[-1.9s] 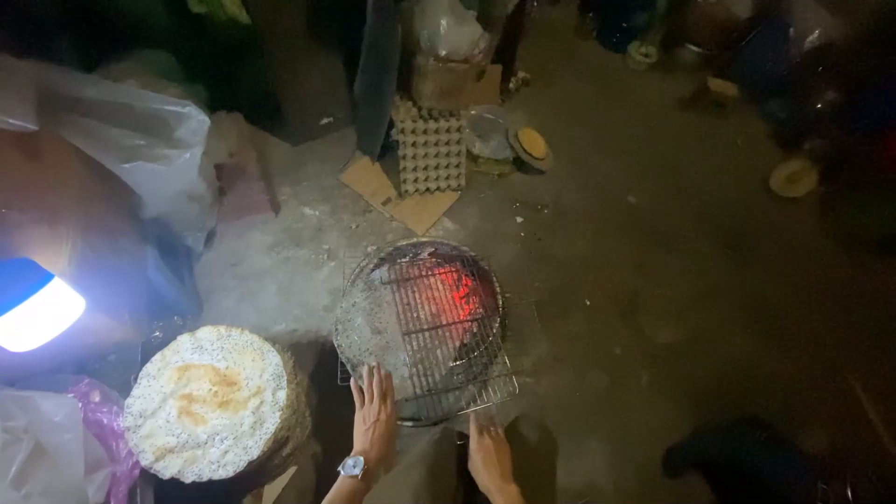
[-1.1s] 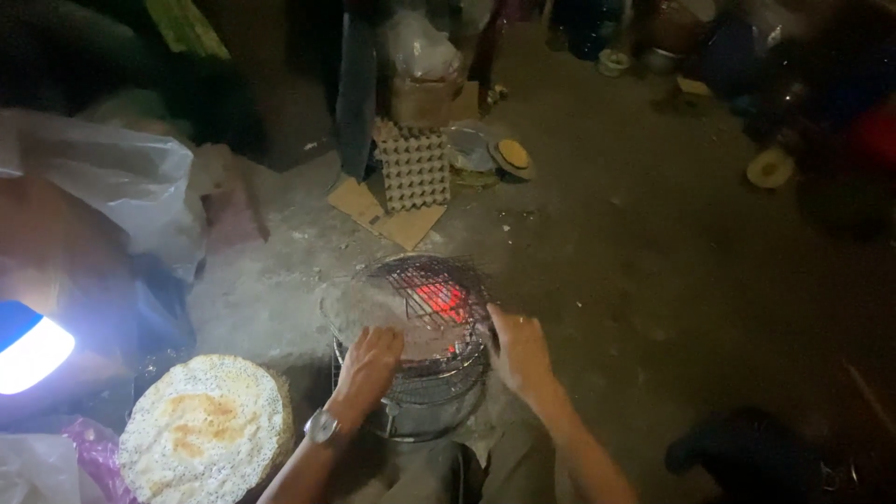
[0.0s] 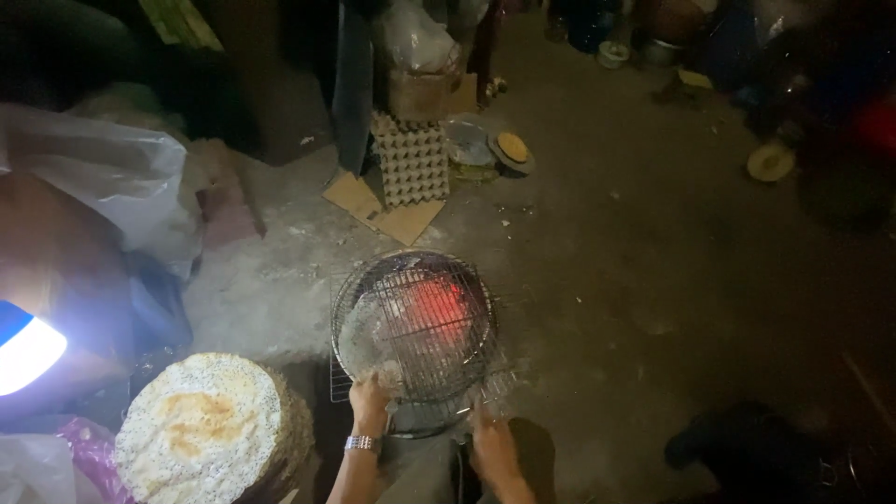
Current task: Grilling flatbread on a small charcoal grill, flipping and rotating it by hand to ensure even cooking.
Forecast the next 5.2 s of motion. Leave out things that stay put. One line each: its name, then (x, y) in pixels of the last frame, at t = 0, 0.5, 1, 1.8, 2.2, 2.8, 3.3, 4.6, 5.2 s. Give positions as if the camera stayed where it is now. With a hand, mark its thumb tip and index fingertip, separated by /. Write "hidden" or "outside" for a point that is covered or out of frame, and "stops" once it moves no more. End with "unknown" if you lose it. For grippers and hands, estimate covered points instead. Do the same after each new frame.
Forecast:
round sesame flatbread: (403, 332) (403, 337) (403, 337) (403, 337) (403, 337) (403, 337) (403, 337) (464, 331) (420, 330)
rectangular wire rack with handle: (431, 329) (434, 332) (433, 332) (431, 333) (431, 334) (431, 333) (432, 333) (434, 249) (438, 320)
left hand: (380, 374)/(380, 374) (371, 420)/(373, 418) (387, 416)/(378, 382) (392, 416)/(383, 374) (392, 407)/(385, 370) (383, 405)/(387, 366) (381, 404)/(386, 368) (410, 321)/(416, 314) (362, 345)/(360, 354)
right hand: (485, 430)/(476, 394) (473, 438)/(478, 403) (475, 438)/(475, 403) (468, 440)/(473, 403) (471, 440)/(472, 406) (470, 438)/(473, 406) (470, 437)/(475, 406) (497, 245)/(514, 216) (496, 423)/(487, 391)

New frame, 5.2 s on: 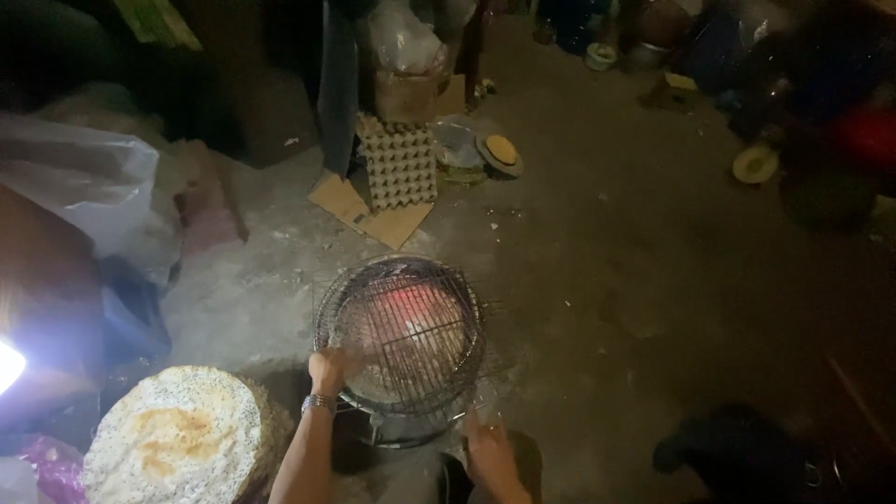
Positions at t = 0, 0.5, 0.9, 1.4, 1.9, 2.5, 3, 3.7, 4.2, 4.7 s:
round sesame flatbread: (403, 340) (396, 338) (393, 339) (393, 339) (393, 339) (393, 339) (393, 339) (393, 339) (393, 339) (386, 310)
rectangular wire rack with handle: (420, 333) (421, 344) (424, 342) (422, 340) (422, 340) (421, 341) (420, 341) (420, 341) (417, 341) (400, 304)
left hand: (342, 358)/(341, 367) (328, 355)/(328, 368) (312, 388)/(312, 399) (341, 430)/(338, 426) (353, 429)/(347, 412) (362, 417)/(363, 386) (377, 403)/(369, 375) (376, 402)/(374, 372) (372, 403)/(376, 372) (390, 337)/(391, 335)
right hand: (480, 439)/(470, 407) (470, 457)/(467, 445) (470, 454)/(463, 418) (465, 449)/(461, 413) (467, 449)/(461, 413) (466, 450)/(461, 414) (466, 449)/(460, 413) (466, 448)/(460, 416) (465, 453)/(463, 413) (481, 335)/(493, 303)

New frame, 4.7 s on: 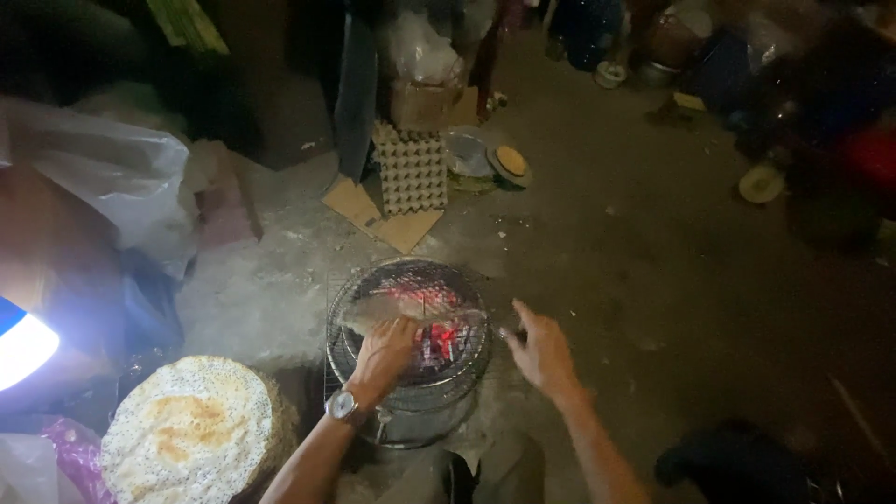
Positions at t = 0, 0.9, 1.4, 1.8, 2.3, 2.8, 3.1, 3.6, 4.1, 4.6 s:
round sesame flatbread: (406, 311) (405, 340) stops
rectangular wire rack with handle: (423, 304) (428, 314) (432, 340) stops
left hand: (411, 336)/(412, 334) (393, 394)/(376, 387) (391, 408)/(402, 412) (376, 428)/(385, 423) (383, 421)/(379, 408) (379, 425)/(378, 391) (386, 420)/(383, 384) (390, 419)/(387, 381) (384, 419)/(388, 377) (381, 418)/(390, 381)
right hand: (501, 336)/(513, 306) (493, 354)/(505, 323) (470, 452)/(469, 415) (465, 449)/(467, 415) (466, 457)/(467, 416) stops

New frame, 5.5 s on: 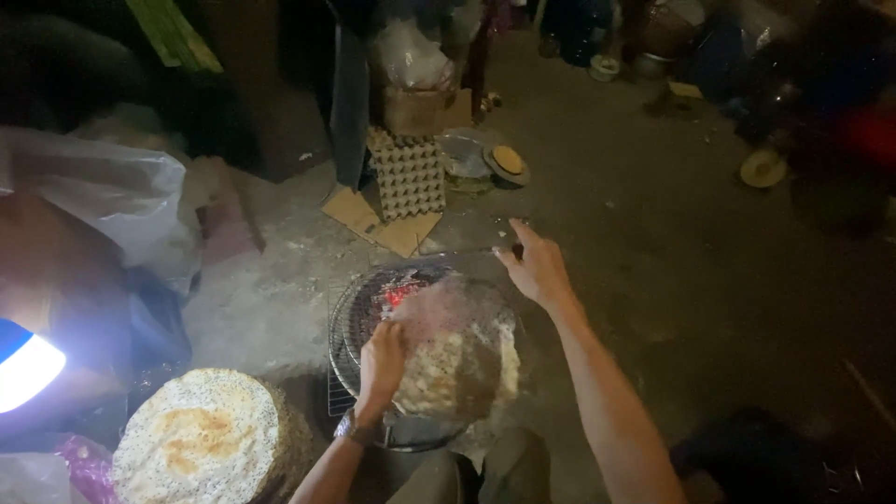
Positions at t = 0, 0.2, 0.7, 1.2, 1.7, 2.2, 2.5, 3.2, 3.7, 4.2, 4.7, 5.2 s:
round sesame flatbread: (452, 347) (436, 345) (413, 349) (408, 344) stops
rectangular wire rack with handle: (431, 258) (431, 275) (428, 343) stops
left hand: (395, 328)/(405, 333) (374, 366)/(382, 350) (353, 358)/(350, 363) (341, 413)/(342, 409) (342, 459)/(346, 455) (348, 455)/(351, 452) (348, 454)/(352, 450) (353, 462)/(357, 454) (357, 466)/(360, 457) (355, 461)/(361, 460) (363, 474)/(364, 470) (384, 461)/(374, 438)
right hand: (500, 254)/(514, 222) (493, 274)/(506, 245) (467, 460)/(468, 420) (468, 466)/(461, 428) (451, 461)/(460, 423) (448, 461)/(459, 420) (446, 462)/(461, 420) (448, 458)/(460, 419) (448, 455)/(460, 419) (447, 459)/(460, 418) stops

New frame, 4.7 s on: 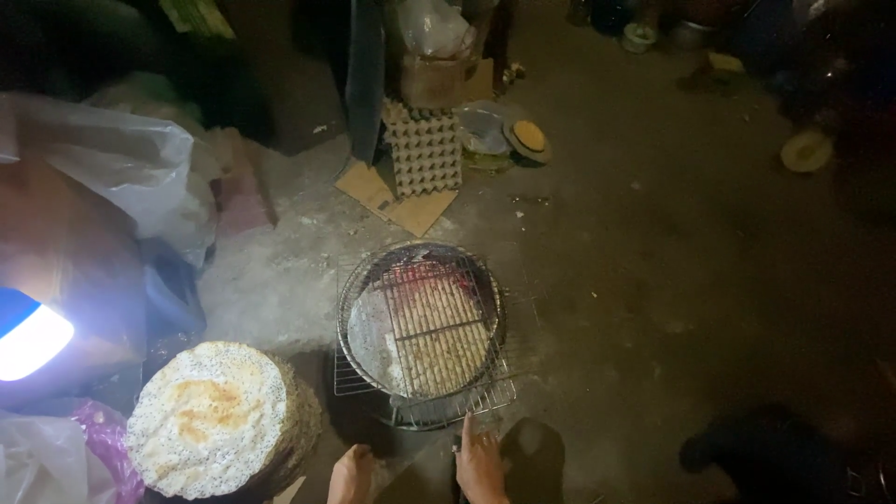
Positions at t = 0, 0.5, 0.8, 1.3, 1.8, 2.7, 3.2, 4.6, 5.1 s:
round sesame flatbread: (417, 330) (417, 330) (417, 330) (417, 330) (409, 312) (406, 327) stops
rectangular wire rack with handle: (437, 330) (439, 331) (439, 333) (427, 299) (430, 283) (427, 301) (439, 327) stops
left hand: (369, 457)/(370, 452) (390, 446)/(381, 423) (390, 439)/(380, 411) (455, 407)/(437, 364) (431, 343)/(436, 321) (385, 386)/(381, 375) (373, 419)/(376, 398) (353, 395)/(363, 357) (361, 390)/(367, 354)
right hand: (452, 452)/(467, 410) (457, 453)/(469, 413) (461, 454)/(471, 412) (470, 399)/(483, 357) (485, 323)/(502, 284) (475, 385)/(486, 342) (477, 446)/(476, 404) (475, 446)/(468, 408) (473, 444)/(469, 408)

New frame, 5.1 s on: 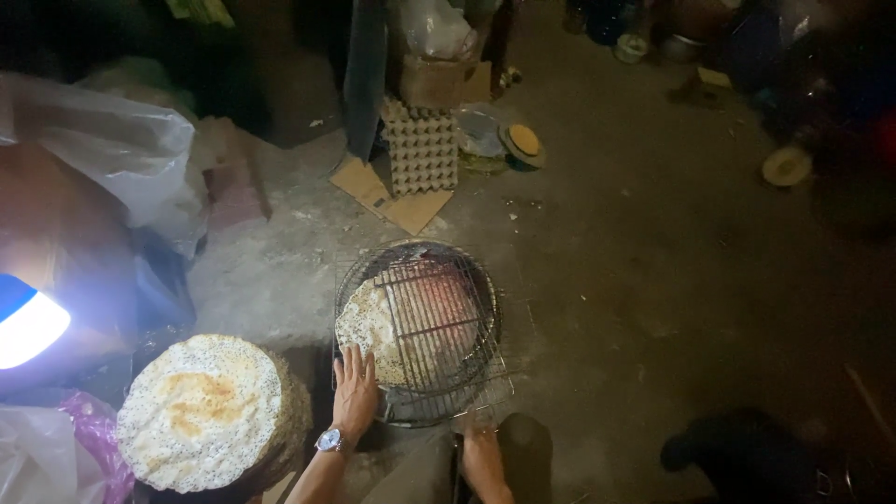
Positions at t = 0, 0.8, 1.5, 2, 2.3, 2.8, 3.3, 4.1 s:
round sesame flatbread: (405, 323) (405, 323) (405, 323) (405, 323) (405, 323) (405, 323) (424, 309) (405, 324)
rectangular wire rack with handle: (438, 328) (438, 328) (438, 329) (437, 329) (437, 329) (438, 328) (447, 299) (441, 309)
left hand: (364, 387)/(370, 351) (362, 386)/(368, 351) (364, 383)/(368, 350) (363, 382)/(368, 351) (362, 384)/(370, 350) (370, 378)/(371, 349) (424, 319)/(424, 311) (340, 327)/(337, 329)
right hand: (473, 442)/(470, 406) (474, 445)/(470, 406) (475, 442)/(470, 408) (474, 444)/(470, 408) (474, 449)/(471, 407) (470, 447)/(474, 406) (522, 320)/(538, 285) (475, 416)/(490, 375)

